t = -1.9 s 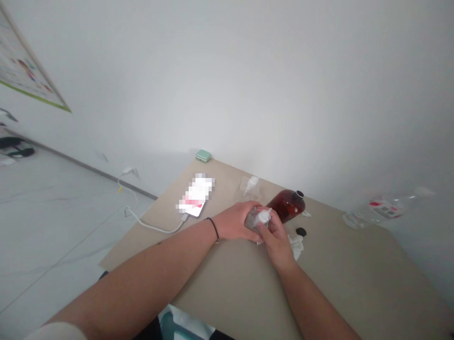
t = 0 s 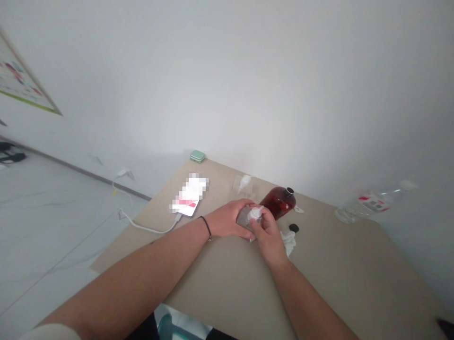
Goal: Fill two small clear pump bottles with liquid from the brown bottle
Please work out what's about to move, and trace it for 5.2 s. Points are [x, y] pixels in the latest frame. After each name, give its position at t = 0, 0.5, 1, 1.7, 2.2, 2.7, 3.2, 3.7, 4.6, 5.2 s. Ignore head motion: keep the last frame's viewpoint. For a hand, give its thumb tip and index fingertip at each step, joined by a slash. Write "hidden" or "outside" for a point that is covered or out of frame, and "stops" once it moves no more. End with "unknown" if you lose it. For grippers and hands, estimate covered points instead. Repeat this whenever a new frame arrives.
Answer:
small clear pump bottle: [248, 218] [247, 219] [247, 218] [247, 218] [247, 220] [249, 220] [251, 222] [249, 169] [223, 184] [223, 182]
left hand: [255, 241]/[257, 206] [254, 240]/[257, 206] [255, 241]/[257, 206] [255, 241]/[258, 207] [255, 243]/[258, 207] [256, 243]/[259, 208] [258, 250]/[257, 199] [258, 244]/[261, 219] [256, 241]/[262, 224] [257, 239]/[260, 225]
right hand: [251, 217]/[250, 209] [252, 217]/[250, 208] [252, 217]/[251, 210] [251, 217]/[251, 210] [249, 217]/[256, 218] [251, 216]/[249, 214] [252, 221]/[256, 222] [255, 151]/[261, 159] [224, 175]/[228, 180] [243, 178]/[246, 177]

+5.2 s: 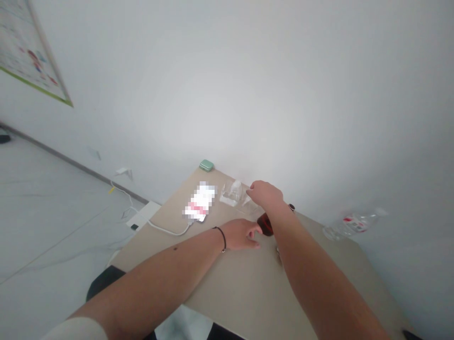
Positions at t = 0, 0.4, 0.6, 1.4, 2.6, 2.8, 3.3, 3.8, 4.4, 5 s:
small clear pump bottle: [249, 203] [261, 196] [261, 224] [254, 231] [252, 227] stops
left hand: [260, 248]/[262, 235] [254, 221]/[254, 211] [265, 245]/[259, 205] [254, 253]/[256, 222] [254, 245]/[256, 218] stops
right hand: [249, 191]/[251, 190] [267, 182]/[266, 181] [265, 212]/[264, 210] [255, 229]/[259, 226] [252, 225]/[253, 217] [252, 224]/[254, 219] [254, 225]/[253, 217] [255, 225]/[257, 217] stops

